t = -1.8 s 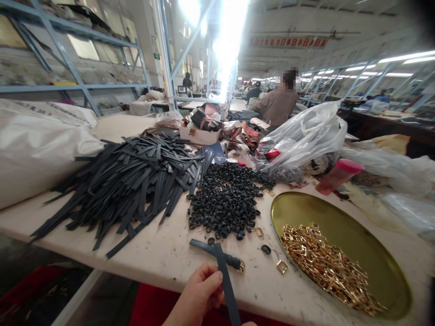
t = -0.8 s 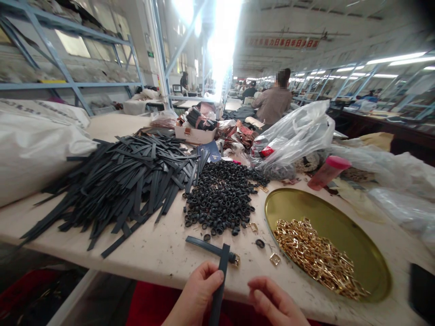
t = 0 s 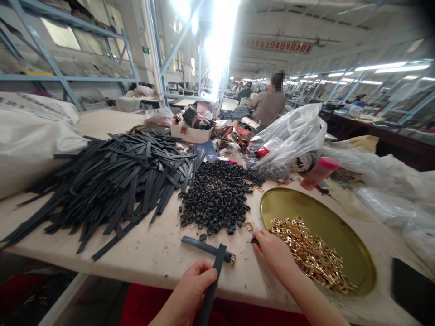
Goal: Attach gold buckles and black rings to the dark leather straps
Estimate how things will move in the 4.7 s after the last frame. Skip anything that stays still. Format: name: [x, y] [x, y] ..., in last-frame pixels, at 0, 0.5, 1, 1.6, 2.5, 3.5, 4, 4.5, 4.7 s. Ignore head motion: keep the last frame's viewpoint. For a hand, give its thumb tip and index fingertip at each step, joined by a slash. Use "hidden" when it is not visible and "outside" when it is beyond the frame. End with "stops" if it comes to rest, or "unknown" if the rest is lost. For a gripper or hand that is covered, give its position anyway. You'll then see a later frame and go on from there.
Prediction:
dark leather strap: [213, 284] [221, 278] [225, 272] [225, 294] [232, 270] [236, 267] [238, 265] [230, 273] [231, 272]
small black ring: [255, 241] [241, 253] [238, 262] [231, 290] hidden hidden hidden hidden hidden
gold buckle: hidden hidden hidden hidden hidden [274, 222] [253, 252] [234, 261] [238, 260]
left hand: [219, 271]/[212, 276] [224, 277]/[220, 276] [226, 275]/[228, 284] [226, 304]/[230, 312] [230, 276]/[231, 286] unknown
right hand: [257, 242]/[252, 239] [238, 257]/[242, 261] [241, 257]/[235, 257] [232, 293]/[229, 286] [245, 259]/[242, 258] [276, 221]/[277, 220] [255, 250]/[246, 243] [237, 263]/[230, 257] [239, 263]/[233, 252]

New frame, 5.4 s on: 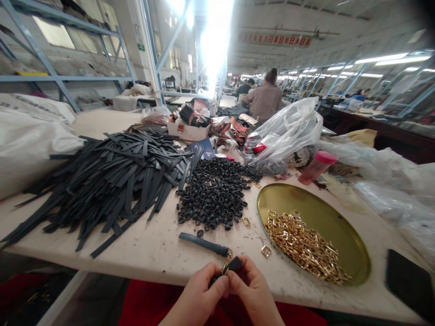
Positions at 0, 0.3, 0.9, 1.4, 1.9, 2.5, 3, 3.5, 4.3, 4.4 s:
dark leather strap: [227, 270] [229, 275] [229, 280] [229, 283] [230, 288] [227, 278] [233, 273] [235, 275] [219, 245] [217, 242]
gold buckle: [226, 268] [221, 277] [221, 283] [224, 291] [226, 291] [224, 284] [225, 275] [226, 274] hidden hidden
left hand: [229, 277]/[226, 288] [228, 280]/[223, 290] [226, 287]/[222, 298] [228, 289]/[221, 299] [229, 293]/[223, 303] [230, 283]/[226, 297] [230, 282]/[222, 292] unknown
right hand: [228, 273]/[228, 271] [230, 272]/[229, 280] [225, 287]/[226, 285] [224, 300]/[225, 283] [225, 301]/[227, 290] [228, 279]/[227, 285] [229, 277]/[235, 284] [230, 278]/[235, 282] [245, 203]/[244, 205] [243, 207]/[244, 211]

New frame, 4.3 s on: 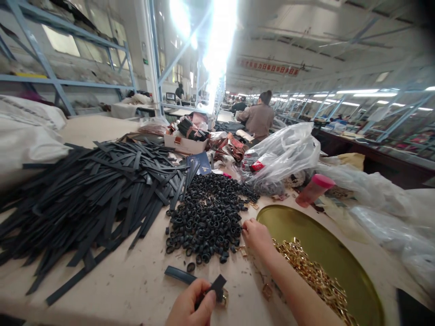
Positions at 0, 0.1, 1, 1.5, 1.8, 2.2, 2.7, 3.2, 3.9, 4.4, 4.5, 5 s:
dark leather strap: [214, 290] [212, 285] outside outside outside outside outside [209, 308] [192, 297] [187, 294] stops
dark leather strap: hidden hidden hidden hidden hidden hidden hidden hidden [135, 238] outside outside [204, 293]
dark strap with gold buckle: [185, 276] [185, 276] [185, 276] [185, 276] [185, 276] [185, 276] [185, 276] [185, 276] [194, 281] stops
gold buckle: hidden hidden outside outside outside outside outside hidden hidden hidden [227, 297] [227, 297]
small black ring: [243, 228] [244, 229] outside outside outside hidden hidden hidden hidden hidden hidden hidden
left hand: [215, 291]/[215, 302] [213, 285]/[213, 297] outside outside outside outside outside [211, 321]/[209, 321] [138, 247]/[138, 247] outside outside [210, 292]/[204, 299]
right hand: [244, 229]/[243, 231] [242, 236]/[242, 240] outside outside outside outside outside [218, 316]/[215, 302] [219, 295]/[219, 274] [230, 300]/[224, 295] [236, 275]/[233, 271] [234, 250]/[233, 253]

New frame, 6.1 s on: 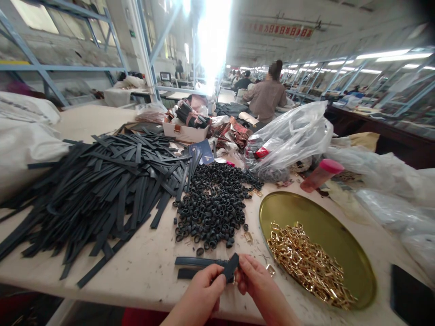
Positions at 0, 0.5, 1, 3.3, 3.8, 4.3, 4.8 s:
dark leather strap: [228, 271] [227, 285] [225, 321] hidden [239, 270] outside outside
small black ring: [237, 260] [237, 274] [239, 283] hidden hidden hidden hidden
gold buckle: hidden hidden hidden [274, 221] [250, 280] outside outside
left hand: [227, 275]/[231, 281] [228, 294]/[234, 295] [232, 319]/[240, 310] unknown
right hand: [240, 257]/[233, 268] [241, 273]/[240, 284] [244, 284]/[235, 271] [275, 225]/[274, 226] [244, 288]/[247, 288] outside outside

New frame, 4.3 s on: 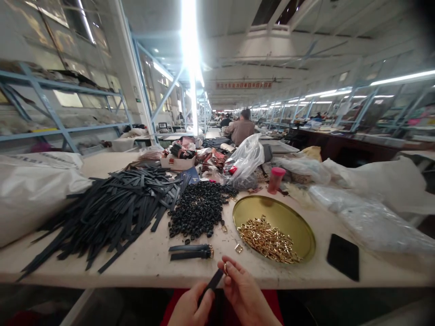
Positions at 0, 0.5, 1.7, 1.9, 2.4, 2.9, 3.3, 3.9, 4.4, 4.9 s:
dark leather strap: [213, 283] [197, 323] [200, 274] [200, 265] [200, 249] [201, 235] [192, 244] [191, 251] [192, 255] [195, 266]
gold buckle: [226, 268] [203, 310] [193, 277] hidden hidden hidden hidden hidden [194, 252] [198, 262]
small black ring: hidden hidden hidden hidden [226, 231] [226, 231] [222, 227] [209, 259] [210, 267] [210, 278]
left hand: [215, 287]/[216, 298] outside [199, 276]/[192, 286] unknown
right hand: [225, 265]/[225, 259] [206, 303]/[202, 298] [196, 275]/[201, 280] unknown

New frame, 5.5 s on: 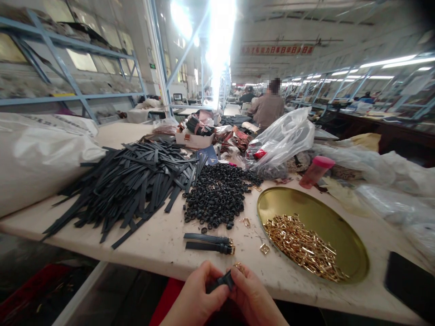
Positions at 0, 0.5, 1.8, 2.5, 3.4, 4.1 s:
dark leather strap: [221, 283] [225, 286] [229, 319] [224, 290] [209, 242] [207, 238]
dark leather strap: [174, 195] [174, 195] [174, 195] [174, 195] [174, 195] [171, 207]
gold buckle: [238, 267] hidden [251, 312] [240, 287] hidden [230, 241]
left hand: [229, 288]/[224, 285] [228, 293]/[228, 286] [236, 316]/[237, 300] [221, 296]/[222, 304] [198, 224]/[199, 227] [169, 215]/[167, 220]
right hand: [231, 269]/[232, 278] [227, 279]/[228, 286] [235, 309]/[236, 320] [230, 279]/[222, 280] [223, 239]/[221, 234] [235, 234]/[233, 228]

